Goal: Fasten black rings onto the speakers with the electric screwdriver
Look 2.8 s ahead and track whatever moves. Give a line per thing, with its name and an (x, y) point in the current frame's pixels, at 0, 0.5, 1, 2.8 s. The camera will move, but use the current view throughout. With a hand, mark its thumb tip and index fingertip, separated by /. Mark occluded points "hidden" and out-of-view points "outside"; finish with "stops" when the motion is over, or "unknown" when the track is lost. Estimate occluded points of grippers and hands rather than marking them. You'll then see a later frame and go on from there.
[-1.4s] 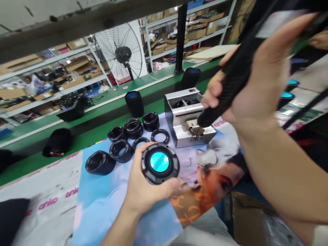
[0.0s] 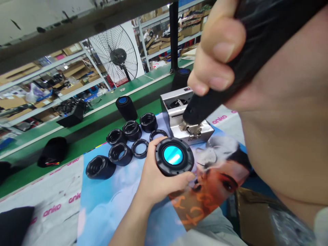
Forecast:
black electric screwdriver: (251, 51) (239, 56) (232, 70) hidden

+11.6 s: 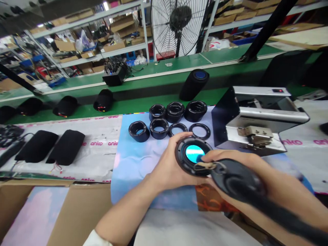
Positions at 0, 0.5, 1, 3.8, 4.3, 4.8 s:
black electric screwdriver: (236, 180) (233, 162) (231, 155) hidden hidden hidden
black cylindrical speaker: (194, 156) (196, 157) (196, 157) (227, 157) (226, 157) (223, 155)
black plastic ring: (194, 155) (196, 156) (196, 156) (238, 153) stops
left hand: (218, 190)/(190, 134) (217, 189)/(186, 132) (214, 189)/(187, 132) (266, 177)/(240, 135) (269, 177)/(238, 134) (270, 178)/(236, 133)
right hand: (215, 180)/(205, 158) (201, 171)/(205, 138) (206, 168)/(204, 143) unknown

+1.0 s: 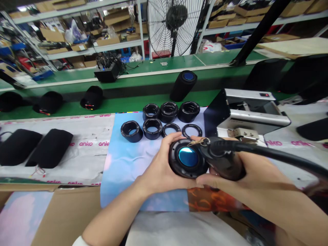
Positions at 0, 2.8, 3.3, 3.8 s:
black cylindrical speaker: (188, 159) (217, 158) (216, 158) (213, 156)
black plastic ring: (188, 158) (228, 155) stops
left hand: (205, 192)/(180, 134) (253, 179)/(230, 137) (255, 179)/(229, 137) (256, 181)/(226, 135)

